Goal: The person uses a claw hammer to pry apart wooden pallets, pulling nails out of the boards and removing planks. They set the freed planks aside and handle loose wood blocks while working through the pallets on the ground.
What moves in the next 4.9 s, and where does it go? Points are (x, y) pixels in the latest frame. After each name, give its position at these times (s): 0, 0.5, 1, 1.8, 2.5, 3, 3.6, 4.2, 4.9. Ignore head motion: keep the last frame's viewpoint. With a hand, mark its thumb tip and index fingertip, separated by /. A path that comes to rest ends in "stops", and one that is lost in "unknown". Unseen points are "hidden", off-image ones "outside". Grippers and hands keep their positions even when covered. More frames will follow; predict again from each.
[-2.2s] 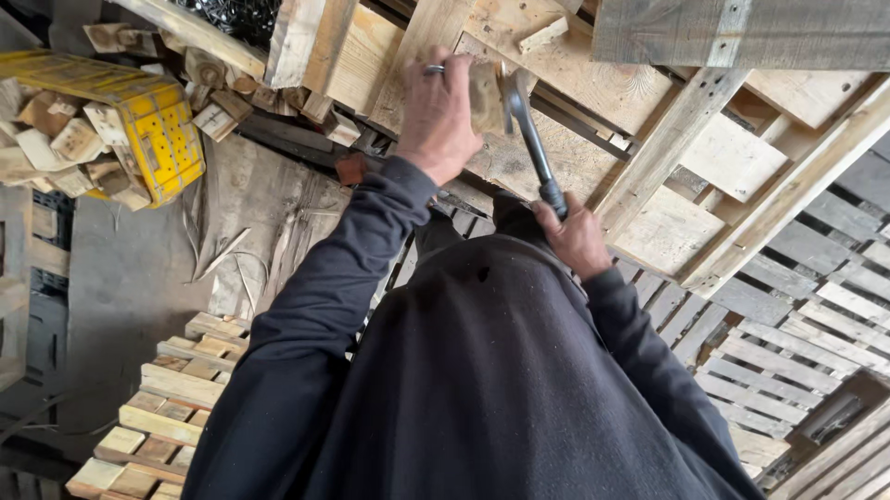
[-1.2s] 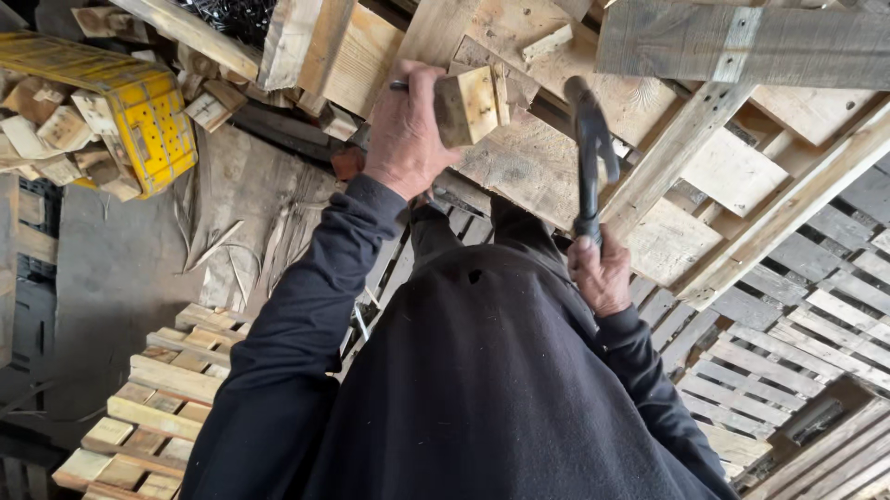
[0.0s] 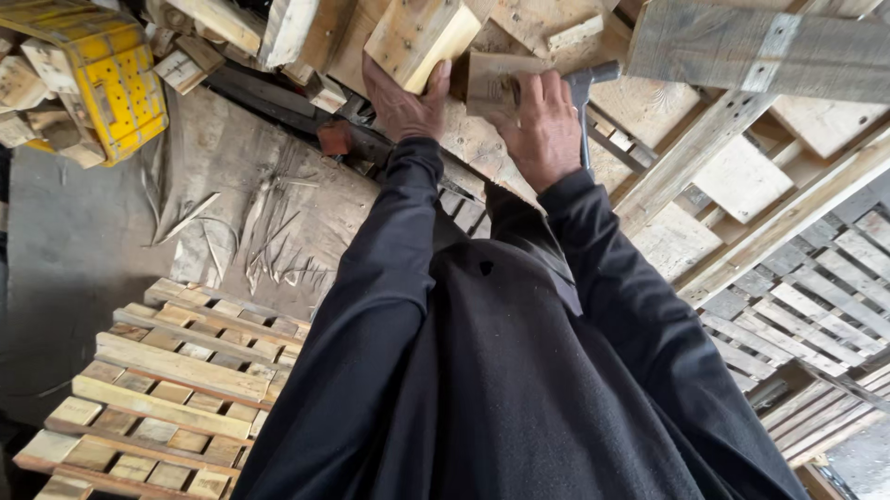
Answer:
claw hammer: (583, 132) (586, 153) (586, 153) (581, 134) (798, 355) (829, 411) (832, 395) (755, 324) (574, 155)
pale wood block with knot and nails: (420, 39) (424, 39) (426, 33) (447, 71) (519, 69) (516, 76) (519, 67) (542, 48) (520, 66)
left hand: (451, 59)/(366, 37) (452, 70)/(368, 53) (456, 59)/(362, 39) (385, 70)/(454, 86) (509, 120)/(469, 50) (514, 126)/(471, 60) (510, 123)/(469, 56) (532, 112)/(480, 31) (505, 117)/(468, 65)
right hand: (496, 126)/(529, 93) (561, 50)/(573, 39) outside (568, 196)/(599, 194) (818, 377)/(783, 324) (803, 415)/(804, 313) (758, 345)/(707, 313) (676, 306)/(657, 255) (580, 194)/(573, 223)

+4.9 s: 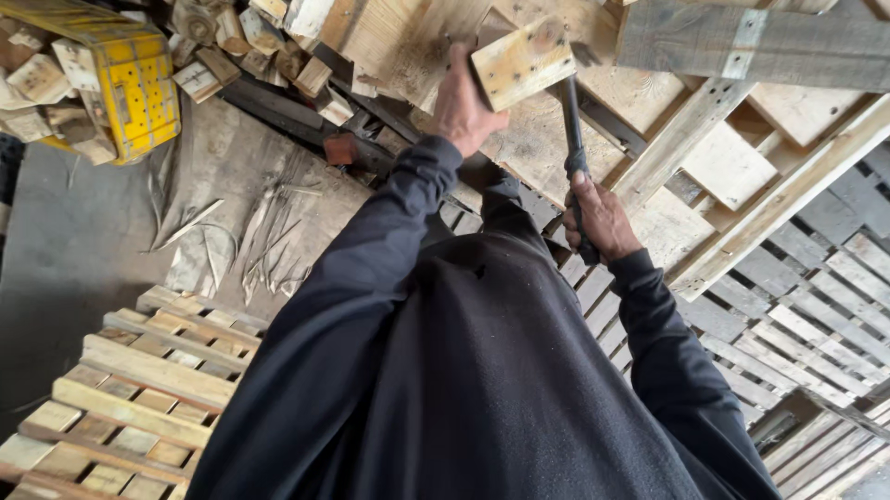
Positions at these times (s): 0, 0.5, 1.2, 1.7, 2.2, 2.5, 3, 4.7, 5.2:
claw hammer: (574, 139) (710, 172) (785, 273) (788, 301) (704, 147) (564, 157) (623, 117) (573, 191) (573, 189)
wood block with dark stamp: (496, 31) (496, 31) (496, 31) (496, 31) (496, 31) (496, 31) (496, 31) (496, 31) (496, 93)
pale wood block with knot and nails: (523, 62) (507, 96) (523, 81) (525, 76) (525, 72) (523, 76) (515, 72) hidden hidden
left hand: (509, 110)/(475, 62) (502, 140)/(463, 64) (515, 130)/(474, 59) (512, 117)/(475, 67) (515, 122)/(483, 66) (511, 116)/(481, 64) (503, 122)/(469, 61) unknown
right hand: (581, 177)/(573, 210) (675, 238)/(646, 215) (712, 290)/(674, 243) (764, 346)/(706, 277) (658, 239)/(633, 228) (587, 220)/(578, 234) (621, 194)/(598, 199) (566, 234)/(577, 243) (561, 229)/(569, 241)

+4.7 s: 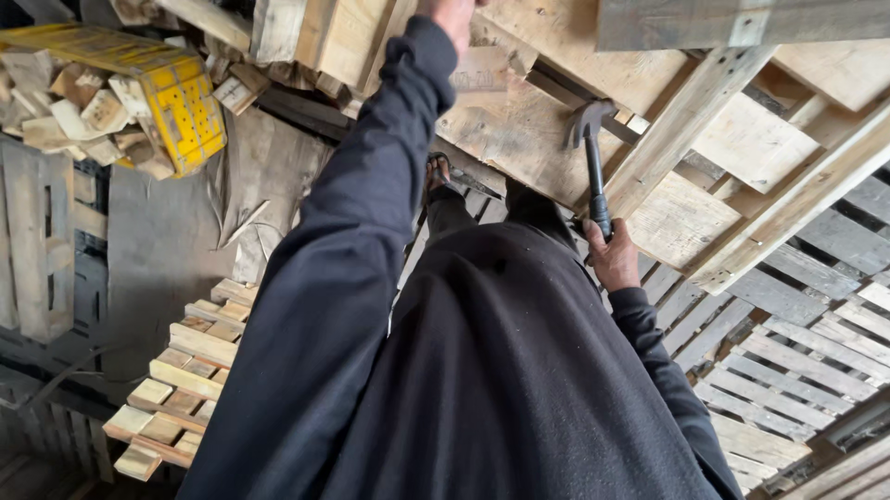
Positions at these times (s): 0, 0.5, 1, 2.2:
claw hammer: (595, 174) (595, 172) (596, 169) (743, 280)
wood block with dark stamp: (481, 69) (490, 100) (497, 125) (512, 75)
right hand: (588, 222)/(604, 229) (583, 216)/(594, 228) (582, 213)/(595, 224) (670, 310)/(659, 223)

